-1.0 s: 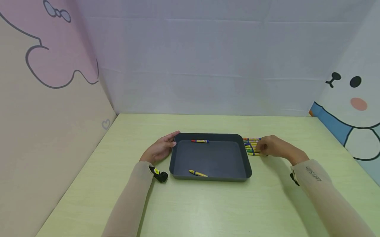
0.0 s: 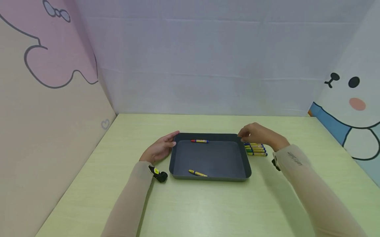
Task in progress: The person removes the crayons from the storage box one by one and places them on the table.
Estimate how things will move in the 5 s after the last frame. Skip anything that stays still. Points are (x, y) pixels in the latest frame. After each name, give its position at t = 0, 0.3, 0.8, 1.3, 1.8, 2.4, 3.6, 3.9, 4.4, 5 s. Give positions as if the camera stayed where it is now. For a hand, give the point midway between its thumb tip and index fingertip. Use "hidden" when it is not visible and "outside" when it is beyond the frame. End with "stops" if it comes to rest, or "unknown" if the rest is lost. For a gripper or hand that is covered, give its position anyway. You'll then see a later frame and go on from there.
red crayon: (200, 141) (200, 141) (200, 141) (200, 141) (199, 141) (200, 143) (202, 147) (205, 145) (211, 144) (222, 145)
right hand: (239, 139) (230, 137) (216, 138) (208, 140) (203, 143) (201, 145) (204, 147) (207, 145) (214, 145) (225, 146)

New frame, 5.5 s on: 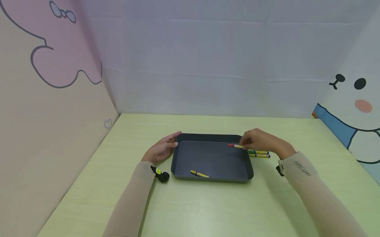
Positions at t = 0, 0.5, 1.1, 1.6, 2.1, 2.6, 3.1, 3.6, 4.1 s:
red crayon: (237, 146) (247, 147) (256, 151) (258, 155) (258, 158) stops
right hand: (240, 148) (252, 148) (259, 152) (262, 155) (262, 159) (262, 160) (262, 160) (261, 158) (246, 148)

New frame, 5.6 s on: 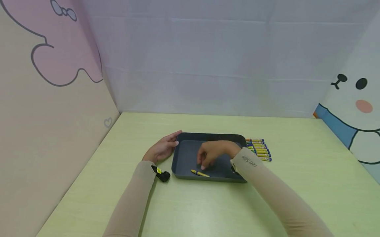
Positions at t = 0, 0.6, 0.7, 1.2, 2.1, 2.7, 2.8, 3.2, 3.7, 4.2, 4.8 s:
yellow crayon: (200, 173) (200, 173) (200, 173) (200, 173) (201, 170) (204, 167) (205, 165) (212, 161) (227, 154) (245, 150) (259, 152)
right hand: (199, 167) (198, 172) (198, 173) (199, 173) (200, 171) (202, 168) (203, 166) (210, 162) (226, 155) (244, 151) (257, 153)

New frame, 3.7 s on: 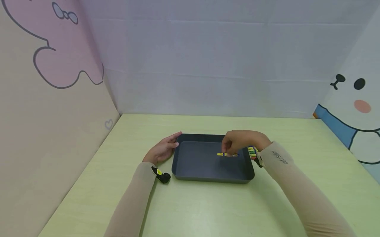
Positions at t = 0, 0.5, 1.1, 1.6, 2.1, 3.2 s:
yellow crayon: (227, 155) (246, 151) (259, 152) (261, 157) (263, 161) (263, 161)
right hand: (226, 156) (244, 152) (257, 154) (259, 158) (259, 161) (260, 162)

